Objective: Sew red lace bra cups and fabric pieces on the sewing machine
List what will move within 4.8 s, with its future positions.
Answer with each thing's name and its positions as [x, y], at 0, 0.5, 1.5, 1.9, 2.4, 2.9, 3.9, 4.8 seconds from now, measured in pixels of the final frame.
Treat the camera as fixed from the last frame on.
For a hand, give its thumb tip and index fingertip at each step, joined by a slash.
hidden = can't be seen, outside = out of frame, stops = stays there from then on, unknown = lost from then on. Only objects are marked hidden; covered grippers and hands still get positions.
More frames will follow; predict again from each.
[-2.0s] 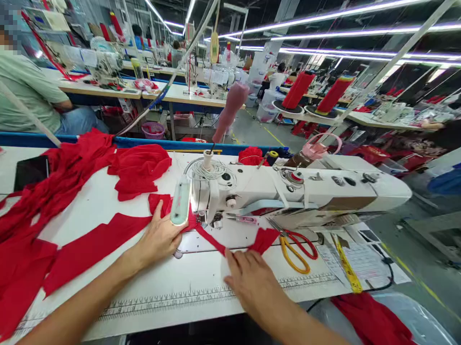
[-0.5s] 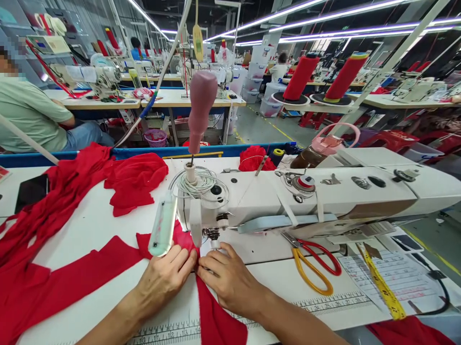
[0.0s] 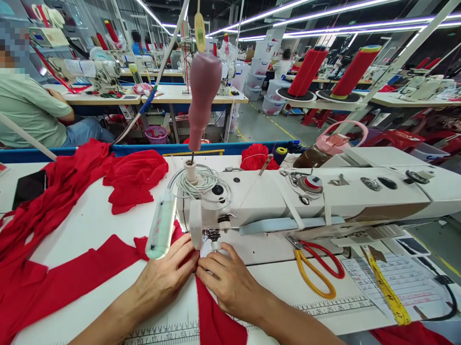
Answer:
red lace bra piece with fabric wings: [197, 264] [198, 265] [195, 268] [196, 269] [195, 269] [194, 268] [193, 278] [187, 249]
left hand: [182, 260]/[199, 253] [179, 258]/[198, 249] [180, 251]/[187, 256] [180, 256]/[195, 255] [181, 248]/[196, 244] [178, 258]/[196, 254] [185, 256]/[195, 254] [191, 261]/[198, 258]

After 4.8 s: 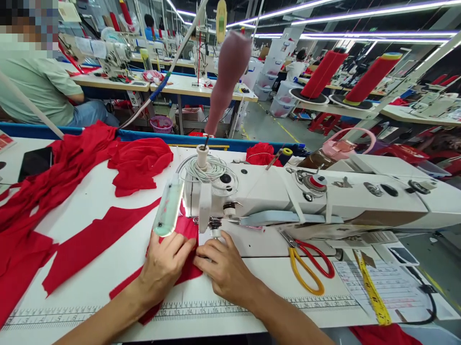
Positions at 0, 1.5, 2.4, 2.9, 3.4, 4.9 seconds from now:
red lace bra piece with fabric wings: [187, 235] [185, 223] [185, 230] [185, 223] [147, 228] [89, 308]
left hand: [190, 245]/[196, 244] [183, 238]/[196, 236] [180, 252]/[196, 244] [172, 245]/[195, 236] [180, 230]/[194, 224] [113, 219]/[138, 217]
right hand: [211, 262]/[194, 261] [216, 257]/[194, 245] [214, 246]/[199, 242] [216, 244]/[198, 235] [219, 231]/[212, 229] [118, 289]/[143, 290]

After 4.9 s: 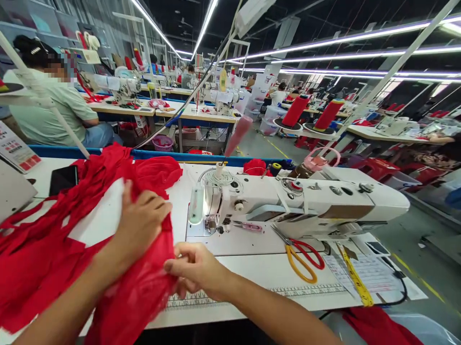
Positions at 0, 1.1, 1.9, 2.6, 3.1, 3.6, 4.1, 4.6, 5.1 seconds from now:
red lace bra piece with fabric wings: [140, 283] [185, 270] [186, 264] [183, 259] [183, 252] [156, 270] [143, 273] [129, 271] [130, 273]
left hand: [150, 218]/[167, 217] [206, 235]/[204, 226] [198, 240]/[202, 234] [190, 235]/[190, 231] unknown
right hand: [162, 267]/[176, 272] [208, 257]/[209, 253] [208, 252]/[207, 246] [209, 254]/[206, 245] [213, 249]/[208, 244] [196, 238]/[188, 237] [166, 228]/[158, 230] [167, 220]/[162, 225] [167, 217]/[166, 223]

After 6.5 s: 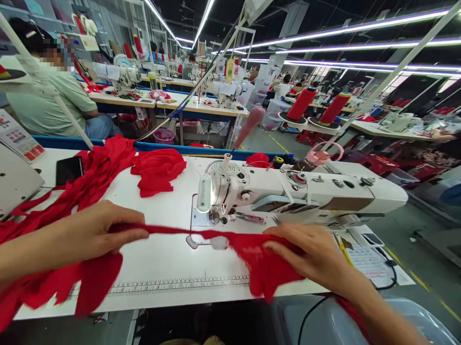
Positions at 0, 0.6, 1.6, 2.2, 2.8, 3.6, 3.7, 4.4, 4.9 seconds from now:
red lace bra piece with fabric wings: [256, 257] [244, 239] [240, 238] [232, 255] [238, 256] [243, 259] [243, 260] [247, 262] [246, 263]
left hand: [138, 246]/[136, 244] [212, 280]/[217, 258] [223, 286]/[219, 264] [208, 239]/[207, 228] [222, 237]/[217, 246] [228, 240]/[223, 246] [228, 241]/[223, 247] [236, 256]/[229, 251] [235, 256]/[227, 251]
right hand: [268, 244]/[263, 238] [234, 264]/[225, 258] [226, 260]/[221, 249] [222, 230]/[217, 233] [224, 235]/[221, 235] [230, 232]/[231, 237] [230, 232]/[229, 238] [228, 237]/[230, 243] [227, 236]/[229, 243]

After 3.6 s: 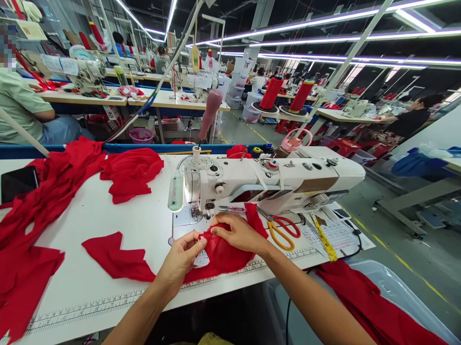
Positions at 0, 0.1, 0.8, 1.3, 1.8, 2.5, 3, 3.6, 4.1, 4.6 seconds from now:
red lace bra piece with fabric wings: [225, 254] [225, 255] [229, 256] [228, 257] [222, 257] [218, 257] [216, 254] [194, 256] [172, 276] [141, 249]
left hand: [208, 237]/[205, 244] [208, 238]/[205, 245] [218, 252]/[211, 247] [217, 252]/[210, 248] [201, 236]/[202, 247] [195, 238]/[197, 245] [134, 254]/[134, 243] [151, 253]/[153, 263] [143, 305]/[156, 291] [107, 234]/[120, 215]
right hand: [212, 228]/[213, 234] [211, 229]/[210, 234] [209, 234]/[212, 240] [208, 233]/[211, 240] [204, 233]/[204, 239] [202, 236]/[203, 240] [200, 232]/[201, 237] [182, 225]/[187, 232] [195, 225]/[201, 234] [167, 247]/[180, 252]

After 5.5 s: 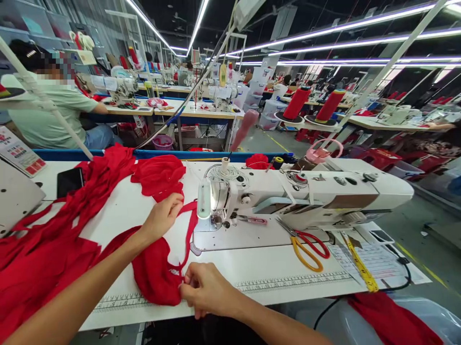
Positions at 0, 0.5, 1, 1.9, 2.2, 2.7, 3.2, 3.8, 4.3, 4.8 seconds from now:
red lace bra piece with fabric wings: [155, 268] [158, 270] [205, 266] [215, 273] [214, 273] [217, 269] [208, 258] [257, 230] [250, 229] [268, 226]
left hand: [181, 202]/[184, 200] [188, 207]/[195, 203] [194, 236]/[200, 239] [213, 256]/[214, 236] [213, 254]/[215, 234] [216, 246]/[216, 226] [199, 244]/[203, 229] [198, 268]/[206, 256] [192, 267]/[200, 255] [155, 188]/[153, 190]
right hand: [184, 290]/[186, 288] [198, 258]/[190, 261] [248, 244]/[240, 249] [222, 225]/[211, 221] [221, 233]/[221, 236] [235, 223]/[230, 226] [202, 317]/[201, 291] [270, 246]/[263, 228] [283, 236]/[268, 233] [253, 263]/[239, 267]

